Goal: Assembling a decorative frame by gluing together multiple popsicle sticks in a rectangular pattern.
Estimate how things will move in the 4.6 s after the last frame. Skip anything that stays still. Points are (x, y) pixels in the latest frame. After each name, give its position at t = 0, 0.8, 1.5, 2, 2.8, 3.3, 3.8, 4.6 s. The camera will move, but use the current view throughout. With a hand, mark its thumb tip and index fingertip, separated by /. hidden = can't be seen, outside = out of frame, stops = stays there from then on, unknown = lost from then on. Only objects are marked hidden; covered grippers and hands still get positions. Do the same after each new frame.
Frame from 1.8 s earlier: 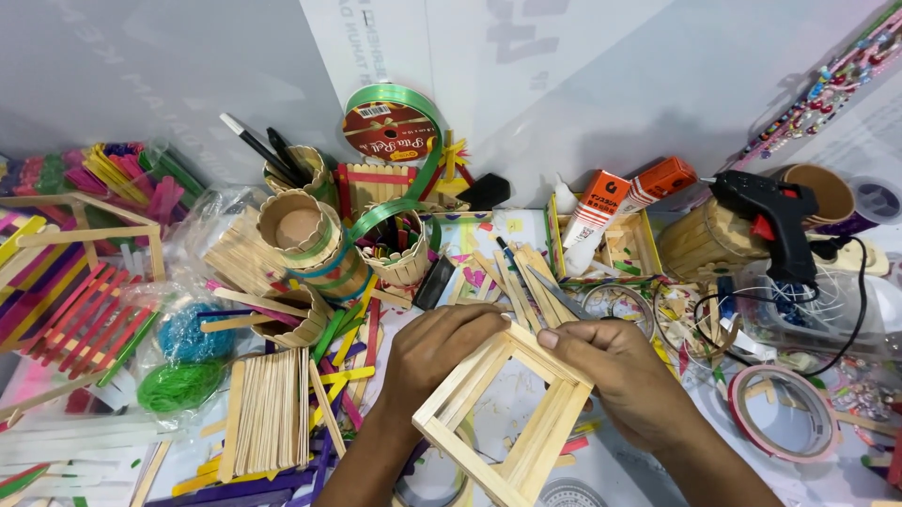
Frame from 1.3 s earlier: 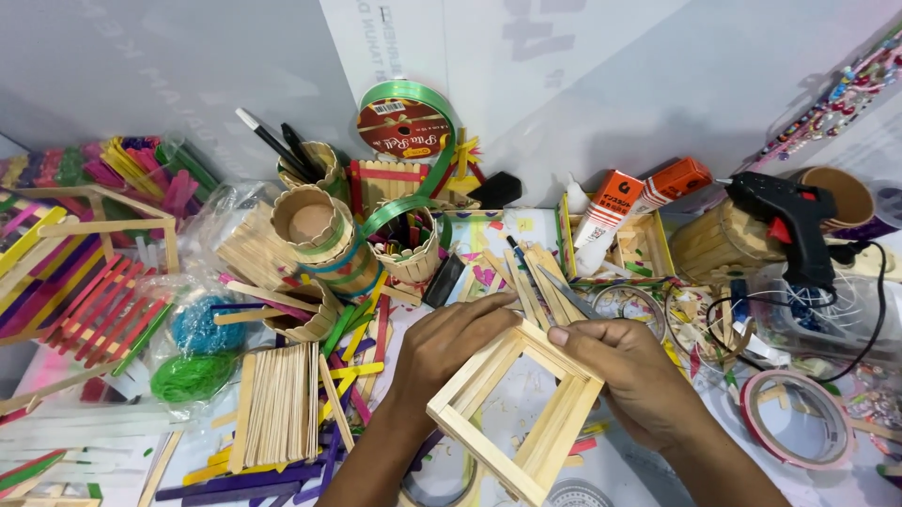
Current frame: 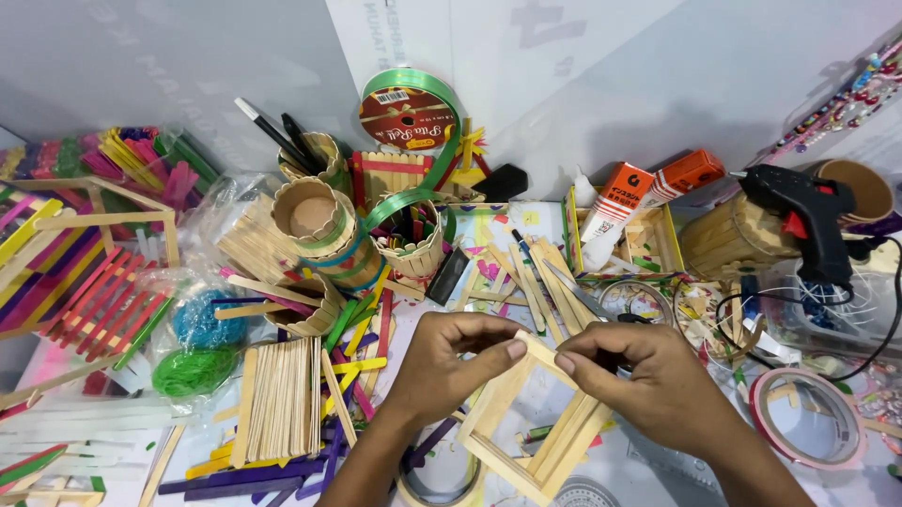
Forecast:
rectangular popsicle stick frame: (537, 415) (539, 416) (539, 417) (539, 417) (541, 406) (537, 413) (519, 380) (525, 379)
small white glue bottle with long nozzle: (598, 248) (598, 248) (598, 248) (598, 248) (598, 248) (598, 248) (598, 248) (618, 249)
left hand: (521, 349)/(524, 336) (523, 351)/(529, 339) (525, 353)/(530, 341) (518, 334)/(527, 338) (524, 341)/(529, 323) (528, 340)/(539, 339) (499, 312)/(510, 305) (499, 318)/(501, 302)
right hand: (561, 362)/(554, 372) (559, 368)/(554, 378) (556, 369)/(551, 381) (565, 355)/(558, 372) (562, 359)/(552, 366) (567, 347)/(560, 366) (612, 290)/(623, 299) (584, 241)/(608, 250)

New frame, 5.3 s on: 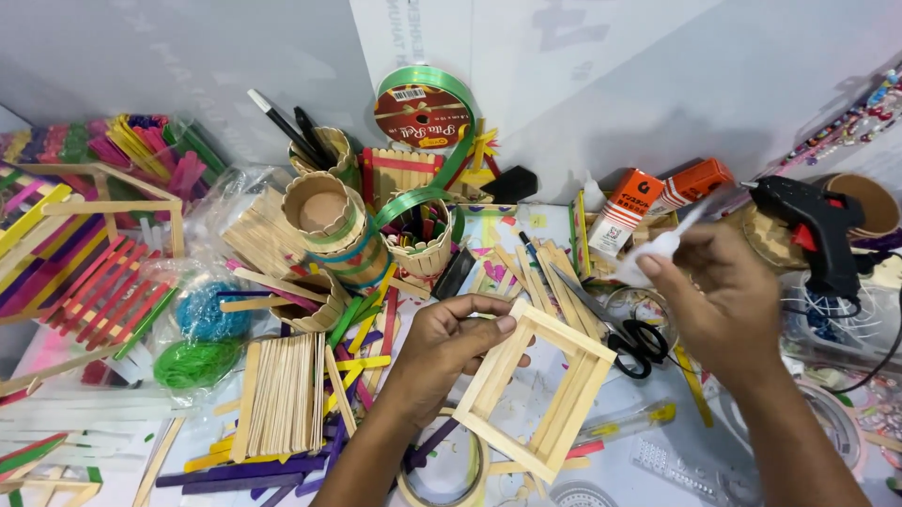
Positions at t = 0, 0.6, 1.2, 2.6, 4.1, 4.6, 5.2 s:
small white glue bottle with long nozzle: (651, 256) (633, 302) (630, 307) (632, 307) (597, 327) (606, 322) (609, 323)
left hand: (514, 326)/(515, 313) (517, 329)/(517, 319) (518, 333)/(517, 320) (521, 334)/(521, 322) (545, 361)/(542, 353) (545, 360)/(544, 348) (545, 361)/(547, 346)
right hand: (645, 266)/(654, 248) (652, 309)/(632, 290) (658, 303)/(625, 295) (657, 302)/(626, 295) (551, 349)/(552, 325) (553, 344)/(568, 316) (555, 348)/(576, 325)

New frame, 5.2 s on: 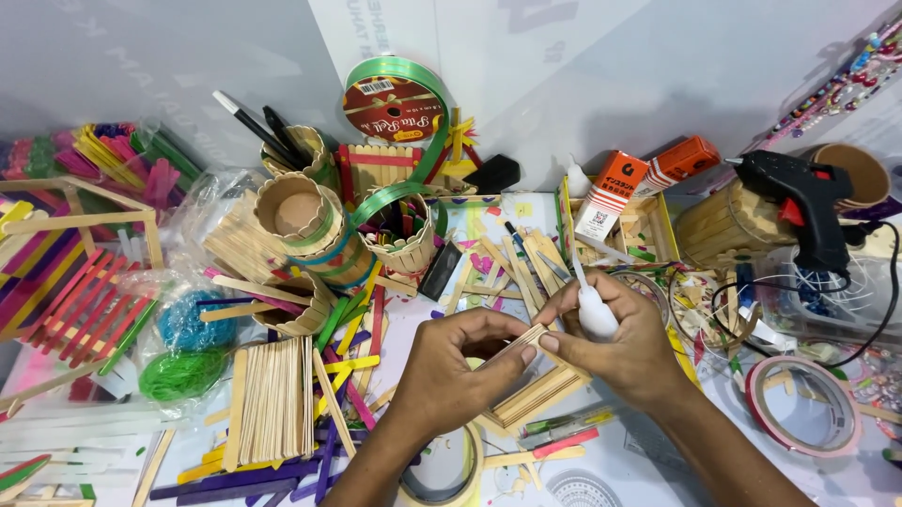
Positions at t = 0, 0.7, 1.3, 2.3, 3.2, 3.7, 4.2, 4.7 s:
rectangular popsicle stick frame: (528, 382) (566, 338) (581, 327) (538, 330) (549, 310) (533, 325) (516, 357) (518, 360)
small white glue bottle with long nozzle: (595, 311) (676, 272) (711, 277) (651, 288) (674, 290) (650, 310) (628, 314) (622, 313)
left hand: (531, 353)/(533, 338) (477, 312)/(508, 304) (514, 340)/(514, 311) (570, 366)/(593, 349) (507, 329)/(512, 294) (524, 339)/(509, 284) (525, 353)/(517, 332) (529, 356)/(519, 334)
right hand: (542, 339)/(562, 314) (621, 297)/(642, 281) (650, 298)/(686, 276) (595, 290)/(622, 286) (617, 292)/(617, 258) (586, 323)/(596, 286) (585, 326)/(575, 299) (577, 331)/(573, 304)

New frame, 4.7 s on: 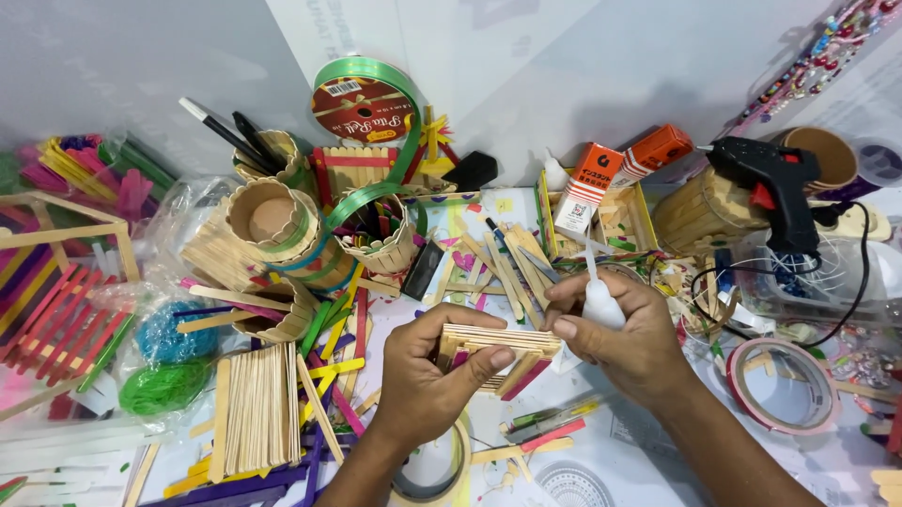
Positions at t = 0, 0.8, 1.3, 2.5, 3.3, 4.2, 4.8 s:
rectangular popsicle stick frame: (499, 356) (462, 330) stops
small white glue bottle with long nozzle: (600, 304) (631, 284) (630, 280) (620, 287) (621, 288) (622, 286) (634, 276)
left hand: (509, 352)/(499, 330) (474, 328)/(458, 308) (475, 322)/(457, 302) (485, 327)/(467, 307) (485, 328)/(467, 308) (485, 328)/(466, 310) (480, 325)/(462, 302)
right hand: (556, 324)/(552, 297) (615, 305)/(602, 271) (631, 290)/(624, 261) (624, 295)/(611, 273) (630, 290)/(613, 272) (628, 293)/(615, 272) (630, 292)/(626, 259)

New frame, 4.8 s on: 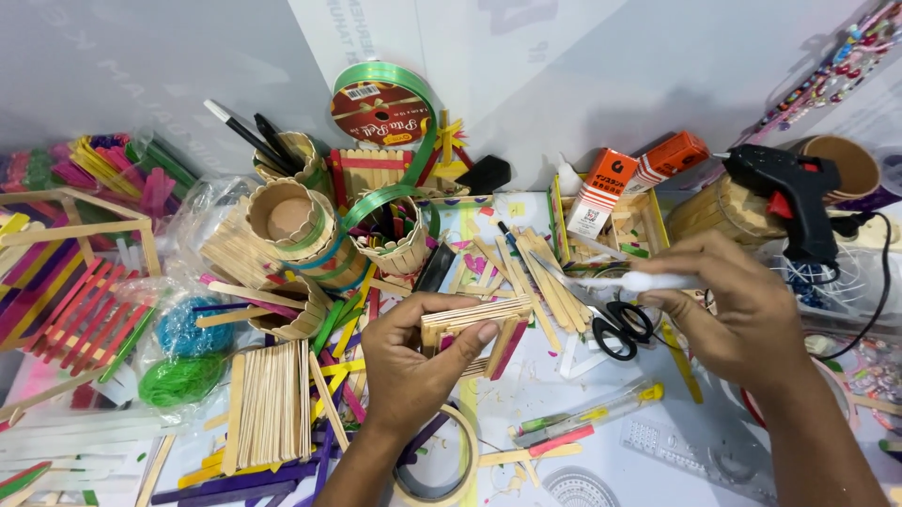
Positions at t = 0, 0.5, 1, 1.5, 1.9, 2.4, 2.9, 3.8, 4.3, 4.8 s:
rectangular popsicle stick frame: (476, 332) (491, 332) (500, 339) (499, 348) (498, 347) (490, 335) (478, 328) (472, 327) (490, 328) (542, 227)
small white glue bottle with long nozzle: (648, 282) (619, 309) (610, 331) (610, 337) (611, 337) (614, 322) (630, 229) (575, 236) stops
left hand: (493, 327)/(475, 304) (501, 342)/(489, 317) (510, 354)/(498, 325) (510, 363)/(495, 335) (510, 361)/(495, 332) (501, 350)/(487, 323) (491, 341)/(477, 316) (482, 327)/(459, 277) (504, 344)/(476, 279) (461, 327)/(392, 277)
right hand: (644, 298)/(640, 265) (581, 321)/(575, 307) (548, 350)/(550, 324) (550, 359)/(553, 336) (550, 359)/(553, 336) (551, 341)/(559, 306) (618, 229)/(597, 216) (606, 224)/(652, 173) (517, 350)/(520, 309) (590, 277)/(582, 252)

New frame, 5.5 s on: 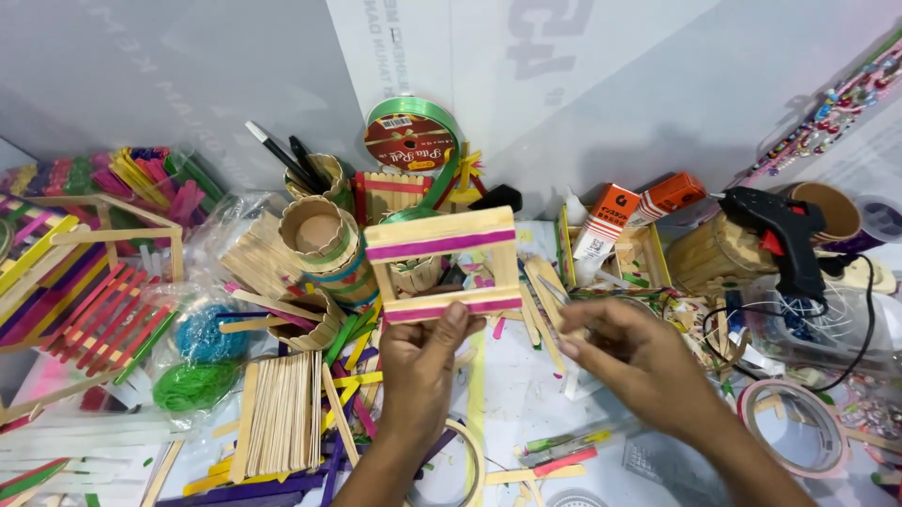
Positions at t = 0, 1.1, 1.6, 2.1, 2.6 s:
rectangular popsicle stick frame: (444, 265) (417, 256) (424, 259) (444, 269) (448, 273)
black-handled scissors: (561, 296) (613, 341) (563, 354) (543, 350) (542, 348)
left hand: (460, 310)/(467, 308) (427, 298)/(435, 326) (435, 305)/(446, 320) (454, 312)/(466, 320) (458, 313)/(473, 328)
right hand: (565, 349)/(558, 333) (625, 372)/(624, 327) (558, 394)/(558, 351) (539, 390)/(539, 350) (539, 387)/(534, 352)

